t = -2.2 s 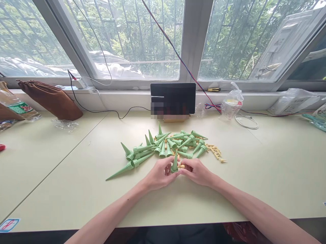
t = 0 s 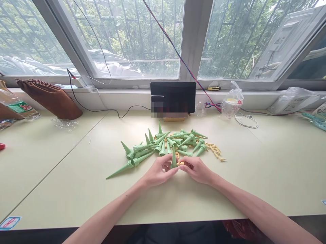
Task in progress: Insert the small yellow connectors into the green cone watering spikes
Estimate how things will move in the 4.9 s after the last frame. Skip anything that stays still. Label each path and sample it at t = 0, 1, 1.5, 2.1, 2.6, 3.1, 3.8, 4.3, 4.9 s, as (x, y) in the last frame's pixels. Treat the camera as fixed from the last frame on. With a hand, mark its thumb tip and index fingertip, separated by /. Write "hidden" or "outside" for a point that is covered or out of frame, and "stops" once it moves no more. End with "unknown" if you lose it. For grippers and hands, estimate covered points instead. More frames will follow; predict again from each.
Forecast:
green cone watering spike: (174, 160) (175, 162) (175, 167) (175, 162) stops
right hand: (179, 167)/(181, 169) (181, 169)/(188, 173) (181, 168)/(190, 172) (180, 166)/(186, 172) (181, 169)/(186, 173) (182, 169)/(190, 174) (181, 166)/(186, 172) (182, 168)/(188, 173) (182, 167)/(190, 172)

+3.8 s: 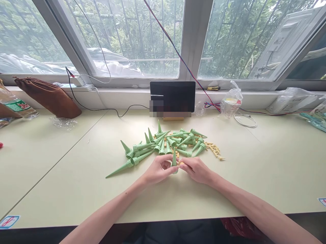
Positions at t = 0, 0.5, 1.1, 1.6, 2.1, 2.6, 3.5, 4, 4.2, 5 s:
green cone watering spike: (174, 161) (174, 161) (174, 163) (175, 166) (173, 159) (168, 153) (176, 167) (178, 168) (181, 163) (212, 135)
small yellow connector: (181, 164) (180, 164) (180, 165) (181, 165) (180, 162) (181, 164) (182, 169) (184, 169) (185, 169) hidden
left hand: (180, 167)/(181, 163) (180, 167)/(182, 163) (178, 170)/(180, 168) (177, 168)/(183, 167) (177, 163)/(180, 161) (174, 155)/(173, 149) (179, 171)/(180, 169) (182, 174)/(183, 171) (179, 168)/(181, 163) (177, 165)/(180, 165)
right hand: (180, 165)/(186, 170) (181, 166)/(187, 172) (181, 166)/(189, 171) (181, 166)/(189, 171) (180, 163)/(187, 170) (185, 156)/(189, 164) (183, 163)/(179, 164) (182, 167)/(181, 168) (185, 162)/(184, 162) (217, 130)/(216, 131)

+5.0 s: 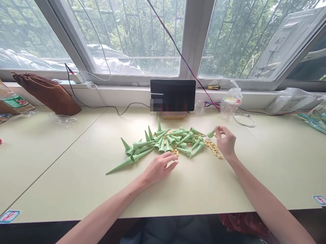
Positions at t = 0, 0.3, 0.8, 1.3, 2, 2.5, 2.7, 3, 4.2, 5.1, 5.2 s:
green cone watering spike: (198, 149) (198, 149) (198, 149) (198, 149) (198, 149) (197, 151) (197, 149) (199, 147) (178, 166) (173, 162) (173, 162)
left hand: (176, 162)/(179, 163) (176, 162)/(179, 163) (176, 162)/(178, 163) (176, 162)/(179, 163) (175, 162)/(178, 164) (175, 162)/(178, 163) (175, 162)/(178, 164) (175, 162)/(178, 163) (178, 158)/(178, 154) (174, 151)/(176, 150) (174, 151)/(177, 150)
right hand: (216, 128)/(215, 129) (212, 131)/(211, 131) (210, 132)/(209, 131) (216, 129)/(220, 126) (199, 142)/(199, 140) (199, 143)/(197, 139) (199, 142)/(197, 139) (202, 139)/(201, 139) (184, 160)/(177, 156) (196, 142)/(194, 141) (201, 140)/(200, 140)

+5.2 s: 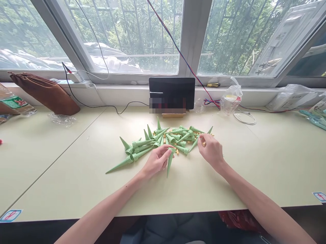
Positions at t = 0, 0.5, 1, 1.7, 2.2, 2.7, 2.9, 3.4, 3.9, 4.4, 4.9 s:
right hand: (200, 139)/(199, 139) (202, 143)/(204, 144) (203, 143)/(204, 145) (185, 154)/(183, 158) (184, 157)/(179, 157) (183, 159)/(179, 158) (183, 158)/(179, 159) stops

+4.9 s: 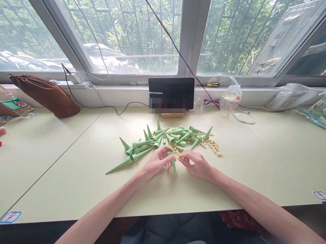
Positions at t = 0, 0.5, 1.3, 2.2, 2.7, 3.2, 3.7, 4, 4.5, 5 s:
green cone watering spike: (173, 164) (172, 165) (172, 165) (172, 166) (172, 163) (173, 160) (176, 154) (172, 157) (174, 159) (175, 156)
left hand: (176, 155)/(174, 153) (176, 156)/(173, 154) (175, 154)/(174, 155) (178, 157)/(174, 155) (176, 159)/(174, 154) (175, 157)/(174, 151) (167, 144)/(170, 149) (170, 146)/(176, 155) (173, 151)/(175, 156) (174, 154)/(176, 154)
right hand: (181, 161)/(179, 160) (181, 161)/(180, 161) (182, 157)/(176, 154) (182, 160)/(178, 163) (177, 163)/(181, 169) (178, 159)/(179, 164) (181, 157)/(182, 162) (181, 159)/(178, 165) (181, 161)/(176, 166) (180, 160)/(182, 166)

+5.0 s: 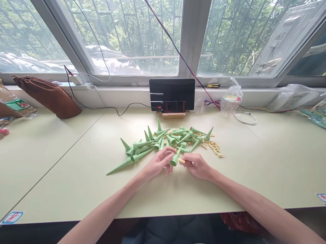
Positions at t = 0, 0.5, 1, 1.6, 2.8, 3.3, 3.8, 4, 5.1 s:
small yellow connector: (181, 161) (182, 159) (182, 161) (182, 157) (183, 159) (183, 158) (184, 156) (184, 155) (182, 164)
left hand: (175, 155)/(177, 155) (176, 158)/(176, 154) (176, 160)/(179, 156) (173, 152)/(174, 154) (177, 161)/(174, 166) (176, 161)/(174, 165) (177, 159)/(174, 164) (174, 153)/(173, 164) (173, 154)/(176, 172)

